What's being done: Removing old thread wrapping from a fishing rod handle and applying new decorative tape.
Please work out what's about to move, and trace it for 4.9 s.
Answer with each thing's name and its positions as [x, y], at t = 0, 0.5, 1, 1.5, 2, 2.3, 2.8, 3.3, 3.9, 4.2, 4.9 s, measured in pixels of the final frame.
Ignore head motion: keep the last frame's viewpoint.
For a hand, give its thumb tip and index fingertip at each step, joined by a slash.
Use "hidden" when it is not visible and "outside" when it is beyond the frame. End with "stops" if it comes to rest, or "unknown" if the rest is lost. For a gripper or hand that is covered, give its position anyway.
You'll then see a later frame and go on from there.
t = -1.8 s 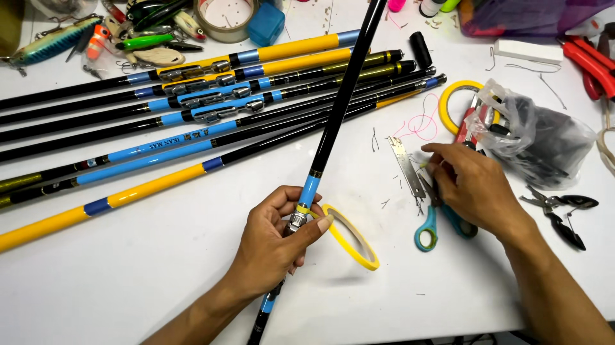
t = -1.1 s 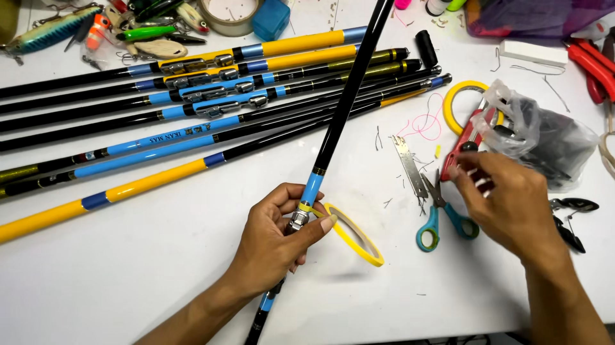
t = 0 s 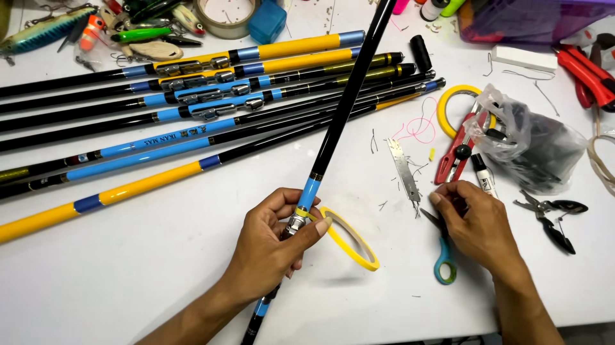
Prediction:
teal-handled scissors: [446, 240] [441, 230] [441, 230] [441, 230] [445, 236] [454, 251] [465, 244] [441, 236] [366, 212] [352, 215] [422, 241]
left hand: [325, 222]/[317, 210] [326, 221]/[318, 211] [330, 227]/[320, 209] [329, 228]/[319, 209] [330, 228]/[320, 211] [330, 229]/[321, 211] [329, 233]/[319, 213] [328, 234]/[318, 215] [331, 236]/[322, 214] [331, 235]/[324, 213] [330, 231]/[320, 213]
right hand: [435, 197]/[438, 197] [453, 179]/[454, 180] [470, 179]/[465, 160] [448, 226]/[453, 204] [440, 267]/[460, 227] [451, 279]/[465, 258] [465, 272]/[469, 240] [455, 261]/[446, 207] [413, 214]/[405, 201] [408, 203]/[407, 197] [440, 267]/[445, 245]

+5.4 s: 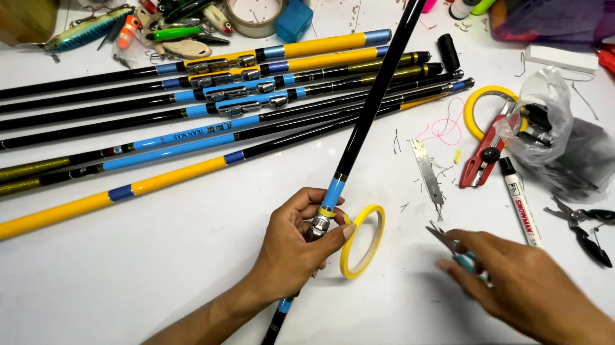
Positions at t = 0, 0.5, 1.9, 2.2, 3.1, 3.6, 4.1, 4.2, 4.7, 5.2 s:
black and blue fishing rod with metal reel seat: [327, 212] [327, 204] [341, 221] [341, 221] [343, 222] [345, 225] [361, 210] [390, 184] [374, 113] [353, 85]
thin yellow tape roll: [363, 241] [366, 233] [358, 227] [358, 227] [358, 227] [358, 227] [358, 227] [358, 227] [360, 225] [385, 205]
left hand: [352, 227]/[343, 208] [336, 211]/[339, 207] [337, 213]/[360, 211] [337, 212]/[360, 216] [337, 213]/[360, 217] [328, 210]/[346, 180] [327, 212]/[357, 189] [355, 248]/[367, 232] [347, 222]/[349, 218] [335, 206]/[333, 191]
right hand: [445, 274]/[448, 242] [351, 269]/[352, 259] [345, 229]/[347, 232] [347, 228]/[350, 232] [357, 221]/[356, 225] [341, 227]/[334, 227] [370, 214]/[359, 211] [393, 192]/[380, 187] [354, 231]/[358, 213] [385, 240]/[390, 232]

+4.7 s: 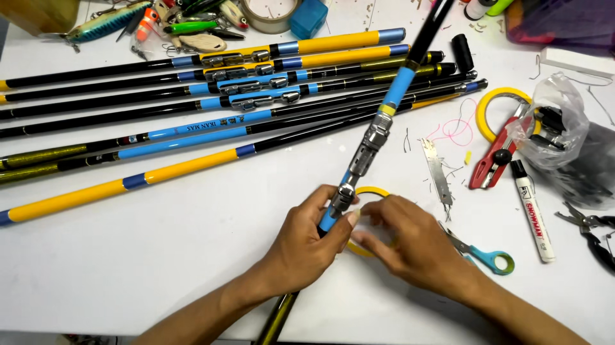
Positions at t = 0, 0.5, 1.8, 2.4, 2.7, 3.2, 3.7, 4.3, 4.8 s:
black and blue fishing rod with metal reel seat: [387, 110] [368, 81] [420, 69] stops
thin yellow tape roll: [369, 221] [395, 203] [433, 211] [428, 214] [430, 214] [435, 206] [440, 198] [438, 195] [431, 195]
left hand: [357, 217]/[358, 214] [346, 201]/[343, 186] [390, 204]/[389, 171] [363, 207]/[372, 196] [369, 207]/[378, 197] [372, 203]/[374, 197] [368, 198]/[369, 198] [366, 195]/[367, 198] [366, 193]/[368, 198]
right hand: [363, 228]/[367, 210] [393, 238]/[399, 230] [476, 225]/[456, 220] [451, 239]/[434, 228] [451, 242]/[439, 229] [438, 228]/[429, 222] [411, 203]/[432, 217] [408, 198]/[439, 223] [405, 195]/[437, 221]

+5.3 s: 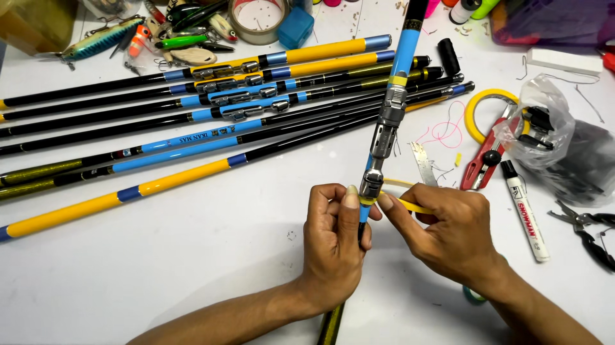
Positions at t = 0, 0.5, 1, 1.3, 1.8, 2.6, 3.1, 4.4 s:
black and blue fishing rod with metal reel seat: [398, 80] [398, 81] [399, 82] [398, 82] [413, 87] [470, 107] [484, 112] outside
thin yellow tape roll: [408, 197] [406, 198] [406, 198] [406, 198] [398, 199] [389, 211] stops
left hand: [352, 196]/[355, 202] [353, 196]/[357, 202] [353, 196]/[357, 202] [351, 197]/[357, 202] [359, 204]/[361, 211] [379, 232]/[377, 234] [383, 236]/[381, 238] [414, 263]/[407, 219]
right hand: [385, 199]/[400, 218] [384, 199]/[392, 216] [385, 200]/[394, 217] [384, 200]/[397, 219] [388, 205]/[401, 224] [404, 229]/[414, 239] [404, 234]/[406, 243] [462, 249]/[406, 233]

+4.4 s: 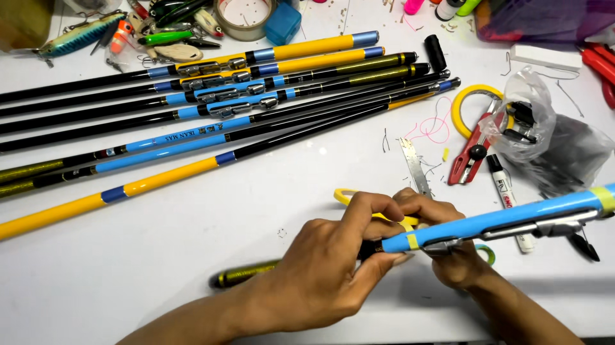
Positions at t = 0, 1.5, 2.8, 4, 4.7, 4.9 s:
black and blue fishing rod with metal reel seat: [603, 198] [528, 201] [500, 119] [465, 121] [478, 124] [476, 124]
thin yellow tape roll: [373, 207] [360, 207] [413, 221] [404, 231] stops
left hand: [400, 258]/[392, 214] [380, 233]/[402, 221] [379, 232]/[379, 204] [379, 257]/[354, 235] [377, 258]/[375, 240] [376, 257]/[377, 239]
right hand: [447, 243]/[393, 228] [387, 232]/[368, 220] [407, 237]/[422, 258] [398, 241]/[408, 266] [400, 242]/[408, 266] [402, 246]/[410, 268]

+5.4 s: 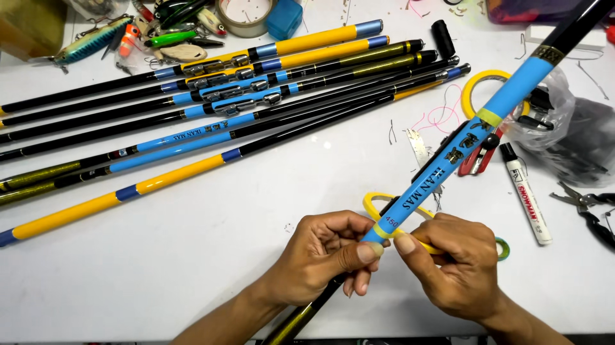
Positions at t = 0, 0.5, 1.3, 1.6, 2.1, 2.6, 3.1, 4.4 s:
black and blue fishing rod with metal reel seat: [489, 118] [484, 119] [439, 122] [435, 130] [426, 128] [417, 122] [417, 124] [435, 140]
thin yellow tape roll: [404, 222] [404, 221] [381, 215] [377, 219] [374, 237] [357, 223] [358, 229] [368, 240]
teal-handled scissors: [499, 249] [499, 249] [499, 249] [499, 249] [499, 249] [465, 246] [439, 247] [414, 232]
left hand: [375, 249]/[382, 241] [375, 242]/[387, 242] [370, 234]/[360, 246] [366, 238]/[352, 236] [360, 235]/[355, 242] [353, 232]/[352, 234] [350, 234]/[350, 236] [354, 246]/[359, 248]
right hand: [402, 236]/[409, 259] [398, 235]/[407, 257] [380, 233]/[374, 242] [375, 238]/[371, 244] [443, 229]/[434, 208] [474, 274]/[473, 230] [464, 271]/[450, 234] [468, 245]/[442, 224]

